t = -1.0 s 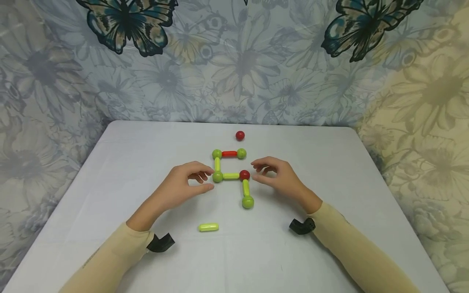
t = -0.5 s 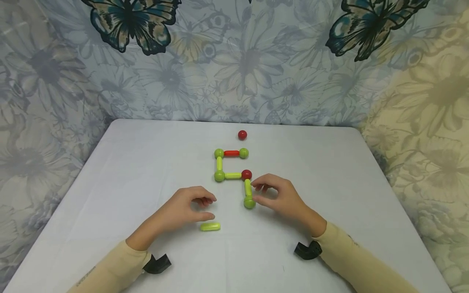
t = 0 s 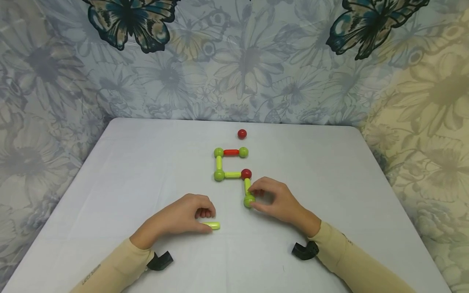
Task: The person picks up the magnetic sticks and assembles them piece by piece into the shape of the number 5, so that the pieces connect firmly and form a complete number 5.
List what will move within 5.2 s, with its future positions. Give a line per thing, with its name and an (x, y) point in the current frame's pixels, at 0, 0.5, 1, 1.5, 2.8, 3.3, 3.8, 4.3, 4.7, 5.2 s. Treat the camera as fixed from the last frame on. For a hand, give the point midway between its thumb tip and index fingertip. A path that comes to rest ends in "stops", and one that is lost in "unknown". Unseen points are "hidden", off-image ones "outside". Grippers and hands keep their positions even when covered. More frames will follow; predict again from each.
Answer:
lime green magnetic stick: (210, 225) (212, 219) (218, 204) (225, 200) (235, 201) stops
left hand: (219, 226) (218, 222) (225, 207) (232, 202) (242, 203) (242, 203) (240, 198) (234, 163) (233, 140) (240, 129)

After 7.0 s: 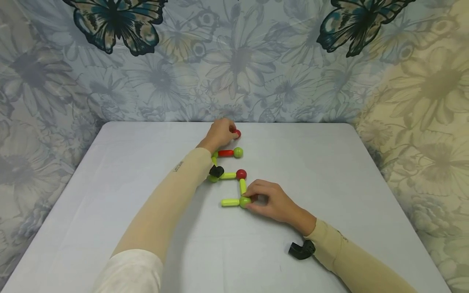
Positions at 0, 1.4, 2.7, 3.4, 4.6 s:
red magnetic ball: (237, 134) (231, 141) (212, 171) (210, 188) (214, 202)
left hand: (244, 133) (238, 140) (218, 171) (217, 189) (220, 204)

